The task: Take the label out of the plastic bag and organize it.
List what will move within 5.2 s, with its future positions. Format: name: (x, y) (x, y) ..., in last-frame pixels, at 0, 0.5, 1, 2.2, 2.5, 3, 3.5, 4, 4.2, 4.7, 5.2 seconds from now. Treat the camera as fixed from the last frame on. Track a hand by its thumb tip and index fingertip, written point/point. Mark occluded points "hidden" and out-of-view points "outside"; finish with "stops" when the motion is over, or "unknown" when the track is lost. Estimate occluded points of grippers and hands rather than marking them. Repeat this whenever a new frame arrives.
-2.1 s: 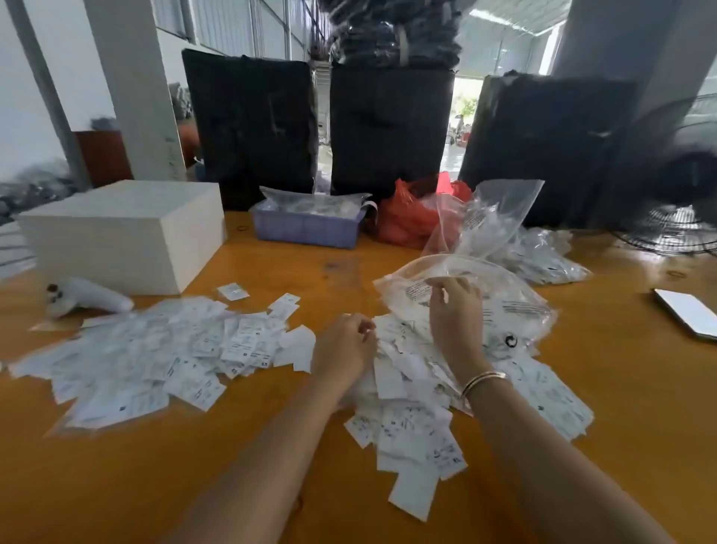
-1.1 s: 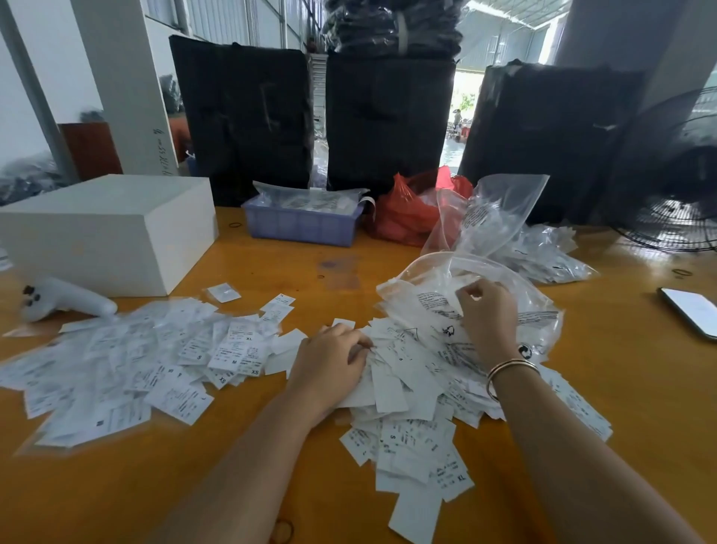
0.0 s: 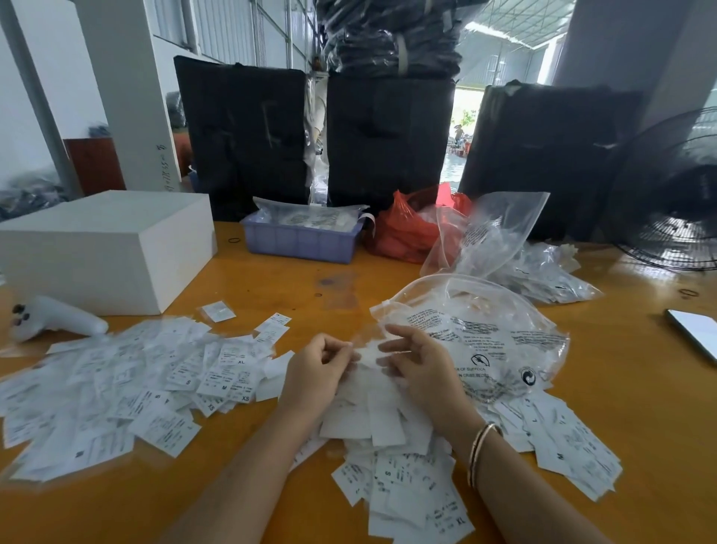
small clear plastic pouch: (364, 345) (338, 338) (347, 340) (361, 343) (362, 348) (364, 349) (363, 353) (371, 359) (372, 359) (375, 358) (377, 362)
white printed size label: hidden hidden (389, 397) (430, 307) (392, 331) (394, 329) (383, 347) (406, 349) (407, 349) (412, 344) (407, 341)
left hand: (349, 343)/(349, 349) (341, 335)/(340, 339) (340, 328)/(343, 334) (361, 343)/(358, 335) (368, 346)/(362, 344) (365, 339)/(367, 346) (369, 346)/(366, 349) (372, 347)/(371, 335) (370, 351)/(371, 339) (374, 354)/(373, 354) (384, 360)/(381, 357)
right hand: (396, 355)/(382, 330) (380, 447)/(366, 399) (388, 368)/(392, 371) (434, 317)/(439, 319) (405, 336)/(406, 339) (406, 338)/(410, 342) (394, 350)/(398, 348) (390, 352)/(388, 361) (389, 355)/(385, 359) (394, 347)/(387, 359) (383, 350)/(385, 355)

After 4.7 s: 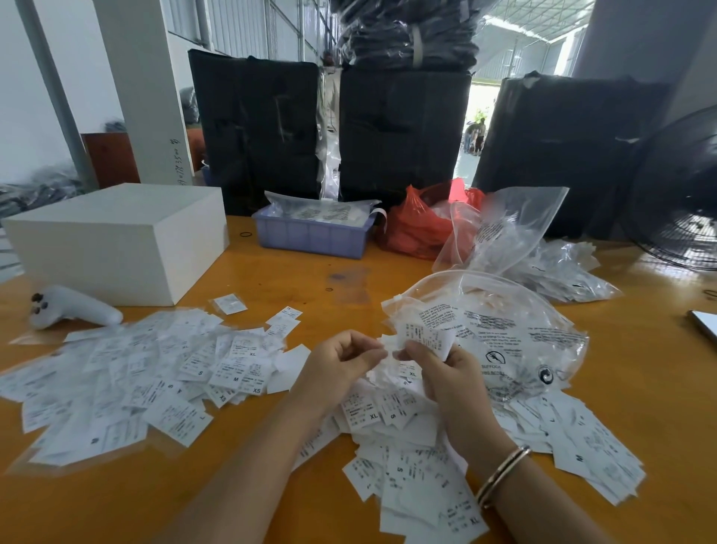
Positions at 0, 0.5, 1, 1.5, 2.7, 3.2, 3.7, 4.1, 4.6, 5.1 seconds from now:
white printed size label: (426, 340) (421, 336) (418, 340) (412, 347) (404, 350) (399, 354) (407, 358) (415, 346) (404, 351) (399, 354)
left hand: (386, 349)/(385, 349) (397, 355)/(393, 352) (392, 352)/(390, 352) (391, 349)/(386, 350) (393, 352)/(386, 364) (391, 362)/(381, 369) (390, 367)/(390, 354) (384, 360)/(381, 343) (389, 368)/(394, 340) (383, 358)/(378, 340)
right hand: (406, 342)/(400, 354) (396, 345)/(398, 350) (395, 347)/(398, 352) (392, 356)/(392, 354) (398, 350)/(404, 358) (396, 354)/(396, 363) (398, 361)/(403, 372) (418, 339)/(426, 320) (385, 372)/(378, 363) (405, 347)/(395, 360)

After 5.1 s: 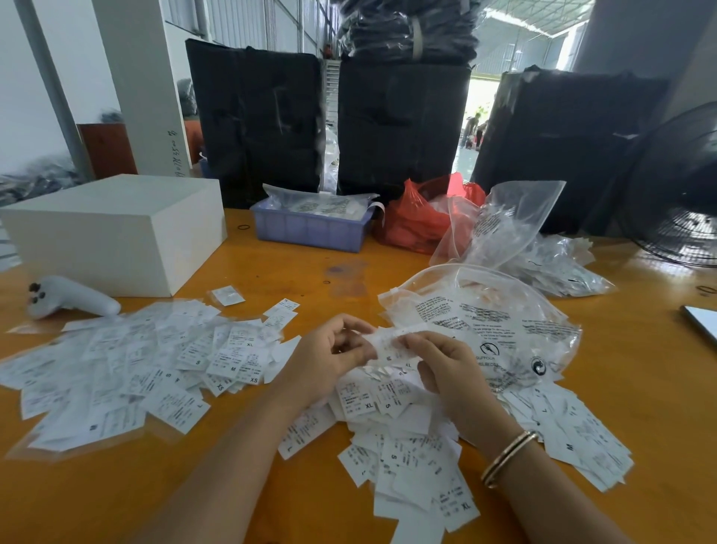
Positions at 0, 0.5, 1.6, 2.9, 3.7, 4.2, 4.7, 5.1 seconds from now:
white printed size label: (394, 344) (392, 347) (408, 329) (400, 339) (407, 332) (402, 334) (401, 348) (400, 350)
left hand: (379, 348)/(374, 331) (381, 352)/(380, 333) (376, 336)/(386, 333) (370, 337)/(370, 328) (364, 333)/(372, 328) (374, 337)/(375, 327) stops
right hand: (401, 338)/(391, 350) (399, 340)/(392, 347) (405, 337)/(409, 302) (394, 347)/(404, 308) (400, 342)/(407, 311) (395, 343)/(404, 311) (395, 359)/(390, 330) (396, 358)/(390, 325)

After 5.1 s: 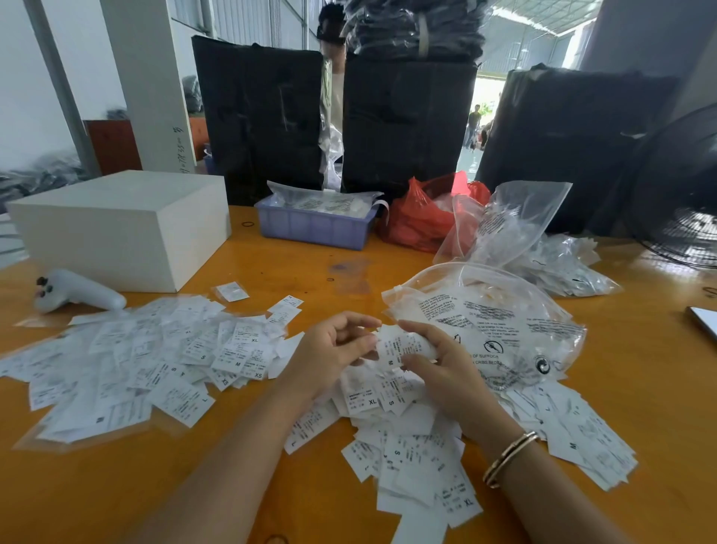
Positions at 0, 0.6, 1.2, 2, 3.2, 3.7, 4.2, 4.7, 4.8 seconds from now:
white printed size label: (403, 347) (398, 350) (401, 348) (408, 347) (405, 350) (404, 350) (393, 337) (385, 339) (387, 337)
left hand: (376, 336)/(380, 323) (367, 330)/(377, 325) (375, 335)/(380, 326) (381, 327)/(386, 325) (380, 330)/(387, 325) (388, 345)/(392, 327) (390, 337)/(388, 320) (386, 342)/(384, 328) (387, 346)/(387, 331)
right hand: (400, 355)/(394, 322) (392, 359)/(384, 323) (402, 358)/(393, 322) (391, 344)/(393, 347) (401, 346)/(402, 346) (384, 351)/(385, 344) (385, 349)/(393, 357) (390, 337)/(382, 316) (391, 338)/(383, 335)

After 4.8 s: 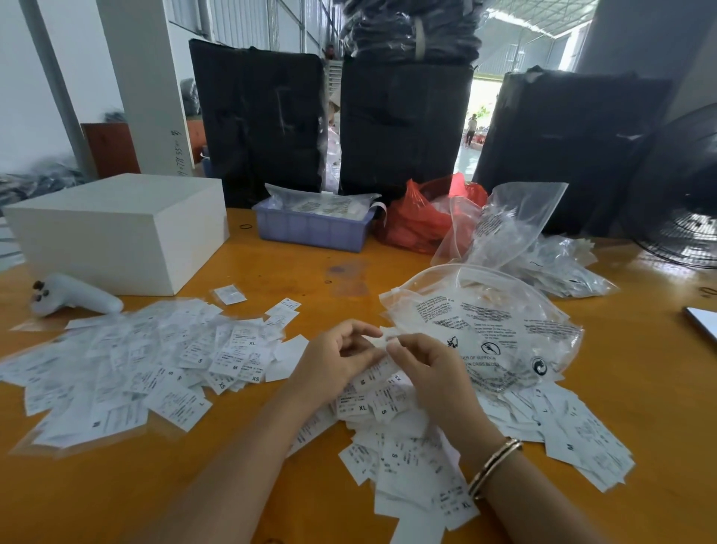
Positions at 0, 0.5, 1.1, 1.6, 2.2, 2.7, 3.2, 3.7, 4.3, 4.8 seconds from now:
small clear plastic pouch: (383, 340) (348, 323) hidden hidden hidden hidden hidden hidden hidden hidden
white printed size label: (384, 340) (348, 323) hidden hidden hidden hidden hidden hidden hidden hidden
small clear plastic pouch: hidden hidden (392, 338) (357, 325) (368, 330) (373, 344) (363, 329) (372, 345) (371, 343) (380, 344)
white printed size label: hidden hidden hidden hidden (403, 340) (389, 347) (423, 333) (410, 333) (401, 340) (393, 344)
left hand: (384, 349)/(384, 334) (337, 315)/(341, 310) (364, 322)/(362, 312) (350, 330)/(351, 325) (353, 325)/(360, 320) (387, 353)/(381, 338) (361, 324)/(363, 318) (382, 355)/(376, 354) (378, 350)/(374, 350) (385, 353)/(383, 355)
right hand: (388, 340)/(380, 337) (413, 335)/(402, 315) (395, 348)/(399, 319) (391, 398)/(368, 373) (404, 339)/(396, 323) (392, 339)/(388, 340) (413, 333)/(428, 306) (405, 337)/(400, 341) (399, 341)/(396, 347) (388, 347)/(386, 344)

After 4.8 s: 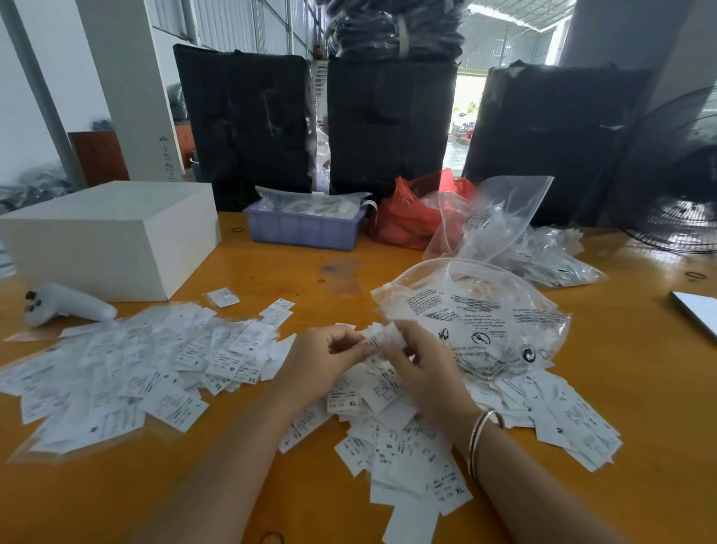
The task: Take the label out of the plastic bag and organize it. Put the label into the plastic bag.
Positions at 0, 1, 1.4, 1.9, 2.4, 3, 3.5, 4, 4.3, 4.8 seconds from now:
small clear plastic pouch: (372, 339) (261, 326) hidden hidden hidden hidden hidden hidden hidden hidden
white printed size label: (384, 338) (261, 326) hidden hidden hidden hidden hidden hidden hidden hidden
small clear plastic pouch: hidden hidden hidden hidden (462, 281) (370, 339) (334, 324) (348, 325) (359, 333) (365, 339)
white printed size label: hidden hidden hidden hidden hidden hidden hidden (406, 378) (401, 314) (394, 321)
left hand: (377, 347)/(375, 349) (260, 325)/(249, 303) (293, 324)/(292, 305) (338, 337)/(346, 327) (338, 334)/(348, 326) (363, 332)/(367, 336) (333, 314)/(327, 327) (351, 319)/(354, 320) (368, 332)/(360, 334) (383, 346)/(365, 349)
right hand: (380, 341)/(378, 338) (475, 290)/(465, 283) (454, 315)/(458, 320) (450, 318)/(465, 326) (458, 273)/(458, 291) (374, 343)/(376, 339) (421, 349)/(385, 335) (384, 387)/(388, 380) (402, 326)/(412, 331) (386, 331)/(388, 325)

